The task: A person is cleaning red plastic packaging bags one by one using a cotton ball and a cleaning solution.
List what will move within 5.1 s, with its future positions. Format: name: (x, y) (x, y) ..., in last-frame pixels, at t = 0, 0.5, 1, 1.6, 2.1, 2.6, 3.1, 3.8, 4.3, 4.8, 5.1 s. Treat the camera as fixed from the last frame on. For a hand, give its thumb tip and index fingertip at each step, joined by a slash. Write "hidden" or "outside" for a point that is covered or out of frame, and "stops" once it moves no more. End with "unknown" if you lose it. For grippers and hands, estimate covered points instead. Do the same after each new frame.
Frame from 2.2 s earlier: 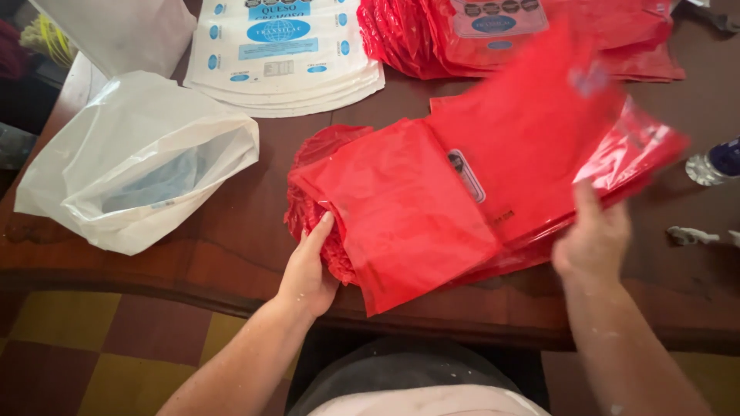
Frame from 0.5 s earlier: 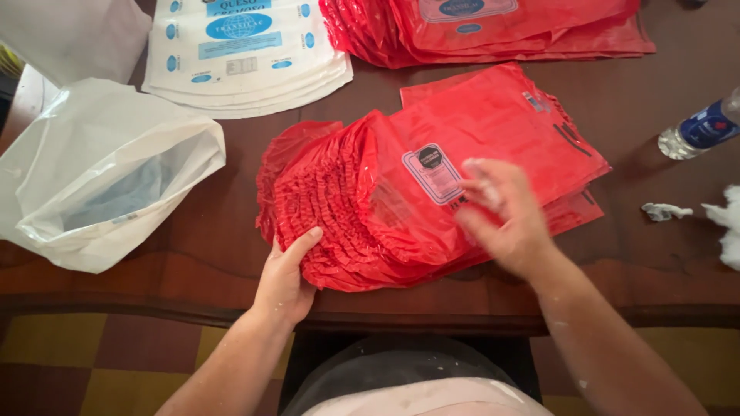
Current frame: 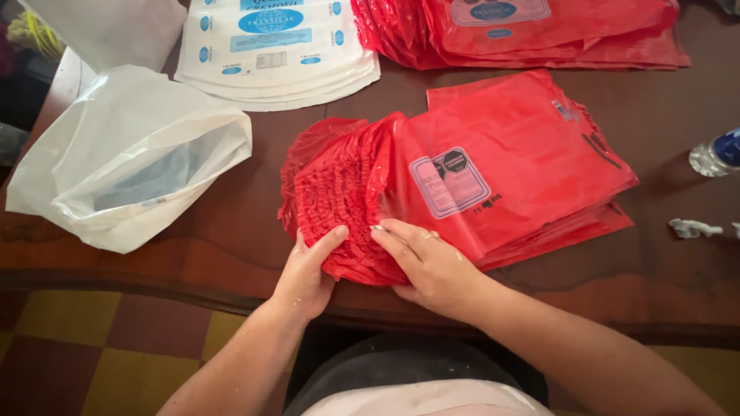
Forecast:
red plastic bag with label: (449, 183) (419, 182) (420, 180) (393, 186) (419, 179) (431, 187) stops
stack of red plastic bags: (428, 202) (405, 201) (402, 196) (376, 202) (387, 201) (385, 184) stops
small stained cotton wad: (377, 228) (315, 229) (470, 193) (459, 202) (508, 174) (511, 182) (498, 190) (508, 190) (490, 199) (512, 185) (508, 183)
left hand: (355, 222)/(334, 199) (294, 206)/(278, 186) (402, 253)/(443, 226) (354, 273)/(351, 221) (411, 266)/(434, 229) (477, 234)/(493, 189) (484, 224)/(502, 166) stops
right hand: (390, 280)/(375, 230) (338, 274)/(312, 234) (463, 242)/(468, 196) (454, 260)/(458, 204) (506, 211)/(507, 171) (512, 187)/(510, 172) (503, 198)/(501, 181) (522, 192)/(518, 186) (503, 205)/(495, 196) (523, 189)/(520, 181) (520, 186)/(516, 180)

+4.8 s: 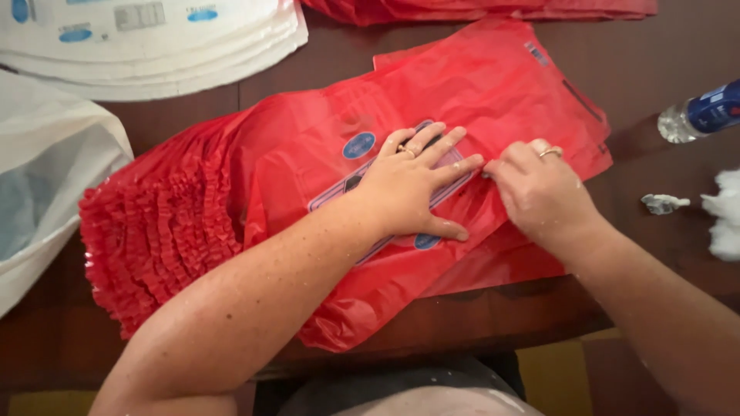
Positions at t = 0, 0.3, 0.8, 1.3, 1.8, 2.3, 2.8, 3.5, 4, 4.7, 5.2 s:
small stained cotton wad: (487, 173) (483, 171) (484, 172) (470, 184) (491, 170) (477, 178) (489, 173) (486, 194) (481, 194) (468, 198) (468, 199)
right hand: (500, 178)/(496, 168) (497, 175)/(492, 166) (495, 177)/(494, 168) (481, 191)/(476, 182) (502, 173)/(499, 165) (490, 182)/(481, 176) (512, 178)/(490, 171) (494, 195)/(494, 185) (493, 199)/(485, 188) (481, 199)/(472, 192) (483, 201)/(471, 194)

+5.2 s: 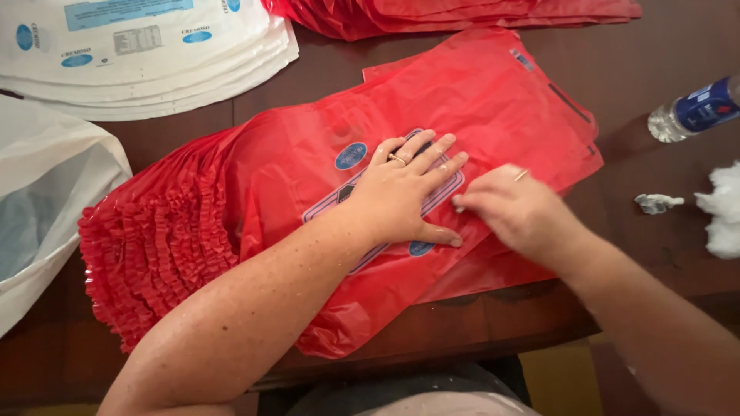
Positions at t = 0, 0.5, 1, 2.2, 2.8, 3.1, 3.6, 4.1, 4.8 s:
red plastic bag with label: (387, 199) (389, 199) (390, 199) (392, 203) (443, 199) (443, 188) (413, 168) (403, 168) (404, 166)
small stained cotton wad: (459, 206) (462, 199) (491, 171) (576, 209) (564, 140) (576, 131) (500, 143) (458, 168) (505, 128)
right hand: (474, 207)/(463, 201) (474, 201)/(464, 196) (501, 168)/(494, 163) (584, 218)/(583, 204) (573, 146)/(567, 140) (580, 135)/(577, 129) (508, 143)/(504, 133) (470, 174)/(462, 168) (516, 130)/(506, 123)

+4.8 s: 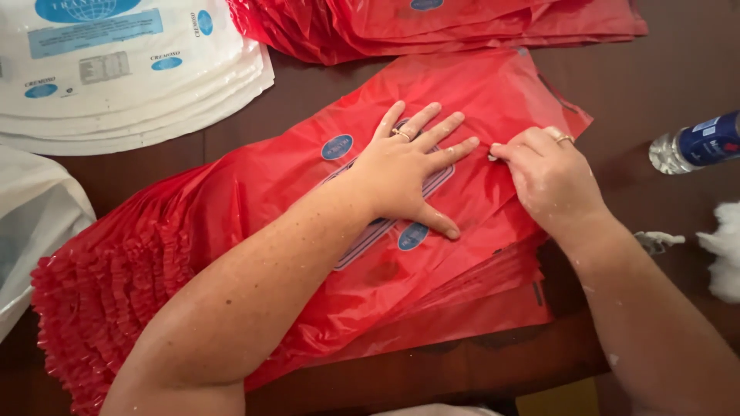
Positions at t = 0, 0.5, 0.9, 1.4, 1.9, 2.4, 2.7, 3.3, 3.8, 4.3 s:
small stained cotton wad: (493, 156) (456, 186) (475, 168) (475, 177) (476, 183) (445, 196) (455, 200) (453, 191) (473, 185) hidden
right hand: (504, 159)/(493, 151) (468, 188)/(456, 180) (484, 170)/(475, 167) (486, 173)/(475, 172) (486, 181)/(475, 176) (457, 201)/(445, 196) (470, 198)/(455, 196) (467, 190)/(453, 188) (485, 184)/(471, 180) (461, 199)/(450, 191)

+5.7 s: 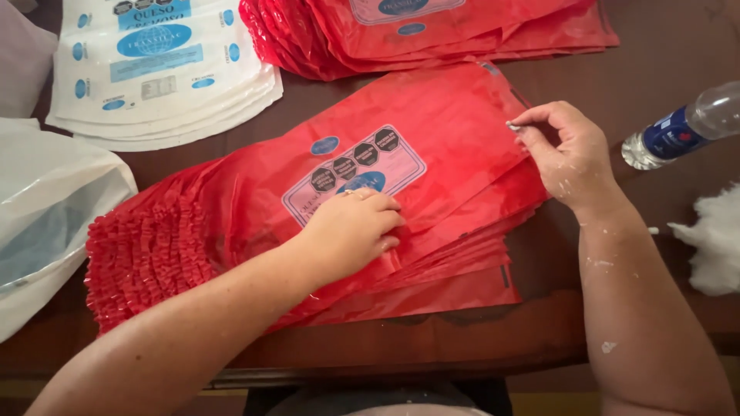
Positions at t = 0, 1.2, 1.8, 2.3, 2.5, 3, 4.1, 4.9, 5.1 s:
small stained cotton wad: (513, 127) (445, 158) (441, 156) (497, 145) (484, 139) (453, 160) (424, 177) (463, 165) (490, 130)
left hand: (394, 241)/(401, 224) (444, 228)/(452, 135) (432, 217)/(448, 131) (429, 221)/(450, 132) (430, 219)/(450, 131) (432, 219)/(447, 132) (431, 221)/(445, 132) (431, 225)/(447, 132) (432, 223)/(449, 127)
right hand: (522, 129)/(516, 125) (454, 154)/(451, 149) (454, 152)/(446, 152) (498, 144)/(493, 120) (488, 139)/(482, 121) (454, 163)/(447, 157) (432, 178)/(426, 169) (475, 166)/(458, 153) (499, 128)/(502, 122)

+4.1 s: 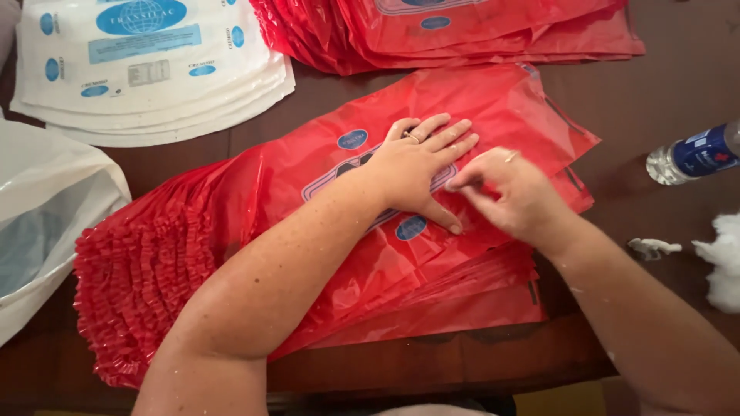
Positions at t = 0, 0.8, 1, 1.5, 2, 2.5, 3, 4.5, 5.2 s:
red plastic bag with label: (384, 185) (385, 185) (385, 185) (402, 192) (390, 197) (394, 193) (496, 49) outside (519, 7)
small stained cotton wad: (451, 187) (488, 173) (531, 143) hidden hidden hidden hidden hidden hidden
left hand: (460, 236)/(475, 139) (460, 239)/(476, 139) (461, 237)/(480, 134) (468, 172)/(470, 126) (350, 309)/(358, 267) (349, 257)/(343, 247) (342, 108)/(346, 93) (396, 18)/(403, 1) (425, 42)/(441, 32)
right hand: (460, 188)/(455, 179) (500, 175)/(483, 161) (540, 141)/(547, 135) (573, 154)/(549, 157) (567, 179)/(545, 189) (542, 180)/(516, 173) outside (645, 10)/outside outside

